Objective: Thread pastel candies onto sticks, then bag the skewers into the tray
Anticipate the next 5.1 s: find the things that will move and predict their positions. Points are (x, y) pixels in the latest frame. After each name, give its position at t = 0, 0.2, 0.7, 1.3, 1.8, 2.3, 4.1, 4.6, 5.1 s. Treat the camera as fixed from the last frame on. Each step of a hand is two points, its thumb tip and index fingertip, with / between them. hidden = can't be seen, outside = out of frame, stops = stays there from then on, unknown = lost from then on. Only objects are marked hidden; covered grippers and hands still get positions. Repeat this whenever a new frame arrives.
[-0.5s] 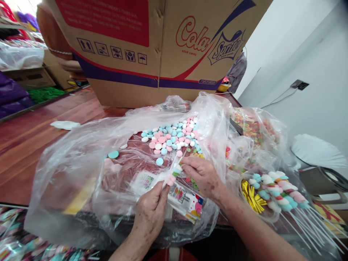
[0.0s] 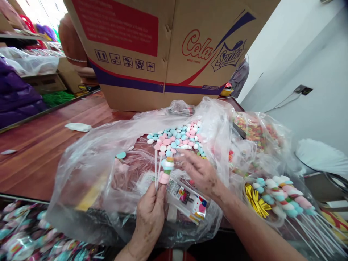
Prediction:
candy skewer with pink bottom marshmallow: (166, 171) (162, 171) (165, 169) (170, 170) (176, 172) (177, 171) (228, 180) (295, 180) (290, 187)
white stick for blue-ended skewer: (160, 165) (154, 167) (157, 167) (164, 169) (172, 166) (174, 166) hidden hidden hidden
plain white stick: (156, 165) (151, 167) (153, 166) (160, 169) (169, 167) (171, 167) hidden hidden hidden
orange gummy ring: (170, 159) (165, 158) (167, 157) (174, 158) (183, 161) (184, 161) hidden hidden hidden
pink and blue marshmallow: (184, 155) (184, 155) (184, 155) (183, 155) (190, 152) (189, 154) (266, 175) (317, 173) hidden
left hand: (165, 186)/(166, 195) (163, 185)/(163, 194) (164, 184)/(166, 191) (167, 185)/(167, 196) (171, 186)/(172, 194) (171, 186)/(174, 191) unknown
right hand: (184, 161)/(174, 152) (171, 158)/(167, 159) (188, 150)/(181, 149) (184, 158)/(179, 158) (190, 151)/(191, 149) (189, 155)/(190, 152) (231, 182)/(231, 160) (302, 180)/(294, 166) (301, 184)/(291, 177)

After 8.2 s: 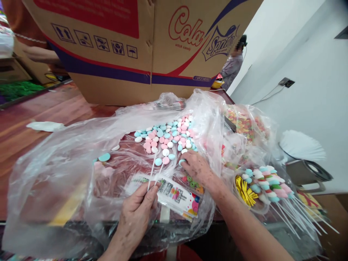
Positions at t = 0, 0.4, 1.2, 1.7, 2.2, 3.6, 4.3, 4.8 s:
white stick for blue-ended skewer: (160, 170) (161, 171) (170, 171) (170, 173) (170, 173) (170, 173) (165, 178) (166, 179)
plain white stick: (152, 170) (153, 172) (164, 172) (166, 174) (165, 174) (165, 176) (160, 176) (161, 177)
blue and white marshmallow: (182, 162) (184, 152) (181, 156) (180, 157) (180, 157) (174, 168) (165, 178) (166, 179)
left hand: (158, 187)/(159, 191) (157, 188)/(161, 188) (162, 190)/(165, 195) (165, 188)/(168, 197) (165, 189)/(167, 198) (164, 191)/(168, 195) (160, 189)/(158, 203) (162, 189)/(162, 199)
right hand: (183, 159)/(182, 161) (186, 150)/(185, 152) (180, 155)/(179, 153) (180, 159)/(179, 154) (180, 160)/(180, 153) (178, 169)/(175, 164) (192, 157)/(188, 160) (188, 168)/(184, 172)

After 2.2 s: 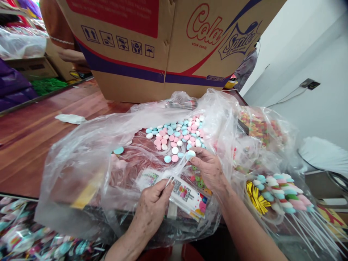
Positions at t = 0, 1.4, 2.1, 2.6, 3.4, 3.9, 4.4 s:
white stick for blue-ended skewer: (179, 170) (179, 171) (174, 175) (175, 176) (180, 176) (176, 175) (166, 168)
plain white stick: (175, 171) (174, 173) (169, 172) (170, 174) (176, 172) (174, 171) (160, 163)
blue and white marshmallow: (190, 155) (184, 165) (174, 175) (175, 176) (179, 178) (175, 177) (165, 172)
yellow-green gummy ring: hidden hidden hidden (195, 163) (192, 158) (179, 171) (168, 164)
left hand: (173, 185)/(175, 194) (173, 187)/(176, 192) (170, 185)/(167, 198) (171, 185)/(171, 195) (174, 187)/(174, 197) (172, 186)/(172, 195) (164, 181)/(161, 197)
right hand: (190, 158)/(190, 151) (187, 167)/(185, 162) (200, 157)/(196, 160) (196, 167)/(193, 170) (194, 160)/(192, 157) (184, 176)/(173, 166) (181, 153)/(180, 155)

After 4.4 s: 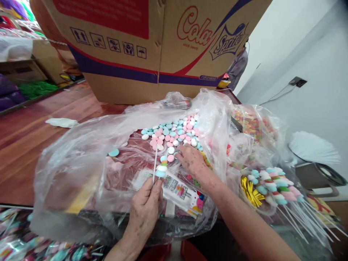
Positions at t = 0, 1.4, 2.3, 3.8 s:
white stick for blue-ended skewer: (162, 168) (172, 169) stops
plain white stick: (156, 164) (168, 166) (168, 167) (164, 167)
blue and white marshmallow: (161, 172) (170, 173) (170, 173) (168, 174)
yellow-green gummy ring: (164, 164) (173, 166) (173, 166) (170, 168)
blue and pink marshmallow: (171, 158) (180, 151) (178, 154) (173, 162)
left hand: (160, 181)/(158, 197) (167, 183)/(169, 192) (168, 183)/(170, 191) (165, 183)/(164, 195)
right hand: (177, 153)/(176, 155) (180, 150)/(181, 148) (184, 155)/(177, 149) (207, 166)/(202, 167)

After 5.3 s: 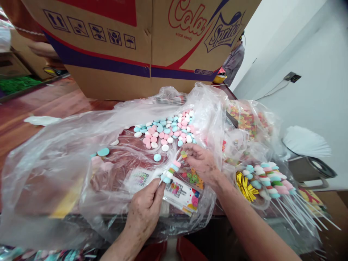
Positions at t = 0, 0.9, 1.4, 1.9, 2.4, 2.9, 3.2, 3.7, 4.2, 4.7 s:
plain white stick: (167, 168) (165, 167) (164, 166) (163, 165) (162, 164) (164, 164) stops
red gummy candy: hidden hidden hidden (212, 150) (224, 141) hidden hidden hidden hidden hidden
left hand: (164, 186)/(164, 194) (163, 186)/(163, 195) (163, 186)/(164, 190) (162, 185)/(164, 184) (161, 186)/(161, 180) (162, 186)/(162, 192) (162, 186)/(161, 194) (161, 187)/(161, 196) (162, 186)/(164, 189) (162, 186)/(164, 190)
right hand: (186, 158)/(182, 150) (191, 154)/(190, 152) (192, 164)/(187, 165) (215, 150)/(216, 150) (227, 141)/(223, 140) (219, 144)/(213, 143) (201, 160)/(197, 162) (199, 162)/(193, 160) (192, 154)/(189, 154) (188, 152)/(186, 151)

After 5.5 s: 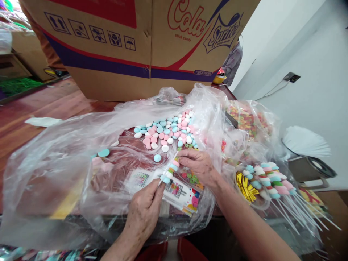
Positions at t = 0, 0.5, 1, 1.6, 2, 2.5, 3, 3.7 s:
white stick for blue-ended skewer: (171, 170) (160, 167) (148, 166) (150, 165) (161, 165) (166, 167) (168, 165) (165, 168)
plain white stick: (166, 168) (152, 165) (136, 163) (138, 162) (155, 162) (161, 163) (163, 164) (160, 167)
blue and white marshmallow: (167, 178) (157, 175) (146, 174) (147, 173) (158, 173) (162, 175) stops
yellow-green gummy ring: (171, 170) (160, 168) (149, 166) (150, 166) (161, 166) (166, 168) stops
blue and pink marshmallow: (175, 165) (163, 162) (150, 159) (151, 158) (164, 160) (169, 162) (170, 163) (167, 164)
yellow-green gummy ring: (177, 159) (165, 155) (151, 151) (152, 150) (166, 153) (173, 156) (173, 156) hidden
white and blue marshmallow: (157, 158) (157, 158) (157, 158) (167, 149) (172, 144) (179, 148) (177, 150) (168, 156)
left hand: (164, 186)/(165, 195) (156, 184)/(156, 197) (148, 181)/(153, 188) (150, 181)/(152, 193) (156, 181)/(155, 196) (160, 183)/(161, 191) (161, 184)/(164, 187) (160, 183)/(160, 194)
right hand: (177, 160)/(174, 156) (182, 147)/(174, 140) (165, 154)/(161, 155) (158, 160)/(152, 162) (173, 149)/(174, 145) (180, 151)/(182, 145) (179, 151)/(179, 147) (171, 157)/(163, 154)

